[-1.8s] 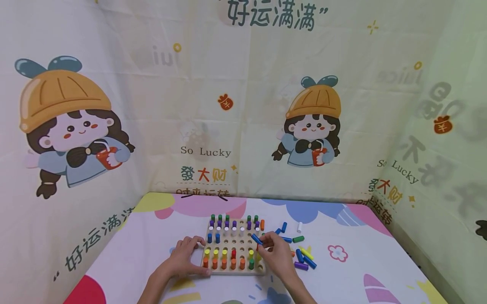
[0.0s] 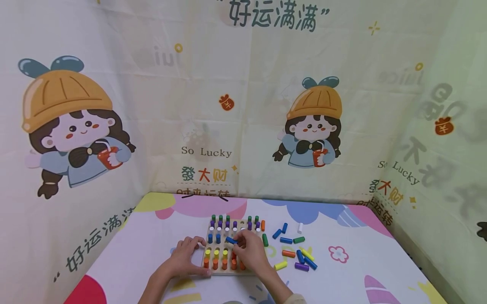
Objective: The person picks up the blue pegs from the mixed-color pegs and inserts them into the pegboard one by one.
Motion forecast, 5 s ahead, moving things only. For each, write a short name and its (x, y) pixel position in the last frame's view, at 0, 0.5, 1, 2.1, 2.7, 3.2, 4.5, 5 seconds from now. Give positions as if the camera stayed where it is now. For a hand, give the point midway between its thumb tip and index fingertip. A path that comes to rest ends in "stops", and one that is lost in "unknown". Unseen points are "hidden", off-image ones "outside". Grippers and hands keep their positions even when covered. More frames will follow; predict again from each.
right hand: (232, 246) (231, 244) (228, 240) (227, 242) (231, 249) (238, 254) (273, 259) (291, 261)

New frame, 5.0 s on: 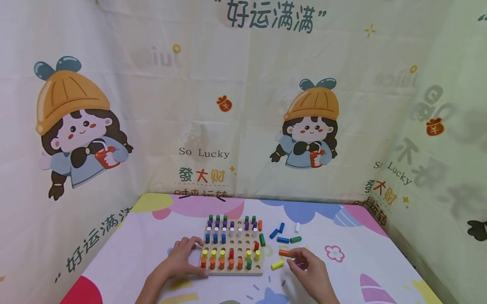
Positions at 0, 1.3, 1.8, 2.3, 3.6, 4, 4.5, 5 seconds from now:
blue wooden peg: hidden (306, 261) (307, 262) (307, 262) (296, 256) (286, 256) (274, 253) (268, 250)
right hand: (289, 261) (310, 265) (309, 268) (310, 268) (297, 262) (288, 263) (275, 260) (268, 257)

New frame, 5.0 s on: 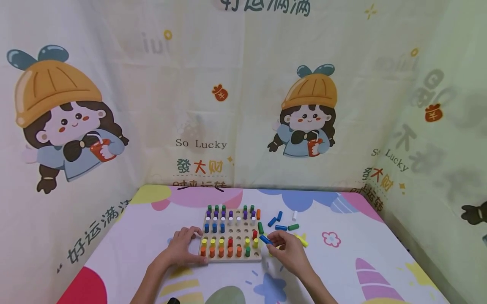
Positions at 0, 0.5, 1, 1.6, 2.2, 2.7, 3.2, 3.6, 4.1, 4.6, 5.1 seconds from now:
blue wooden peg: (266, 240) (260, 236) (253, 232) (245, 231) (238, 227) (234, 228) stops
right hand: (267, 246) (261, 243) (254, 238) (246, 236) (240, 233) (235, 231) (233, 230) (229, 228) (230, 229) (238, 236) (248, 242)

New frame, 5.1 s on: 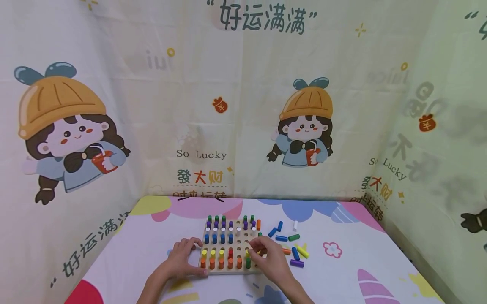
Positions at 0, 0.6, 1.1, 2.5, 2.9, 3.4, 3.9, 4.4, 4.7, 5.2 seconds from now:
blue wooden peg: (295, 253) (295, 253) (295, 253) (295, 253) (294, 251) (294, 250) (293, 250) (293, 246) (291, 243) (284, 240)
right hand: (248, 251) (264, 254) (273, 256) (295, 257) (296, 258) (296, 257) (296, 256) (295, 252) (292, 249) (285, 244)

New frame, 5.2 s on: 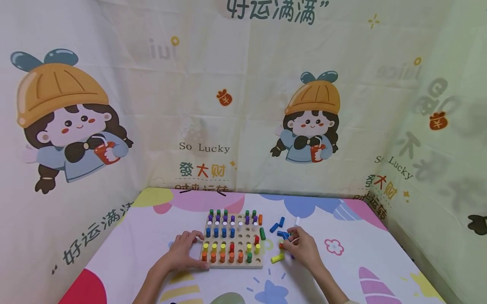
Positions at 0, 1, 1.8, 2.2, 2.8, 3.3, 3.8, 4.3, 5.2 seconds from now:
blue wooden peg: (286, 236) (264, 232) (246, 230) (243, 232) stops
right hand: (287, 240) (266, 237) (248, 233) (244, 233) (239, 234) (238, 233) (239, 234) (248, 235) (271, 235)

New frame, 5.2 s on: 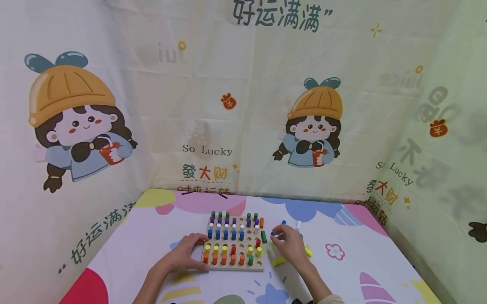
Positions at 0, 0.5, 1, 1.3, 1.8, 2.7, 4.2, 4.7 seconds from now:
blue wooden peg: (285, 238) (285, 238) (284, 238) (284, 238) (284, 238) (280, 236) (255, 235) (251, 236)
right hand: (272, 238) (283, 240) (287, 241) (286, 241) (287, 242) (283, 243) (257, 239) (254, 238)

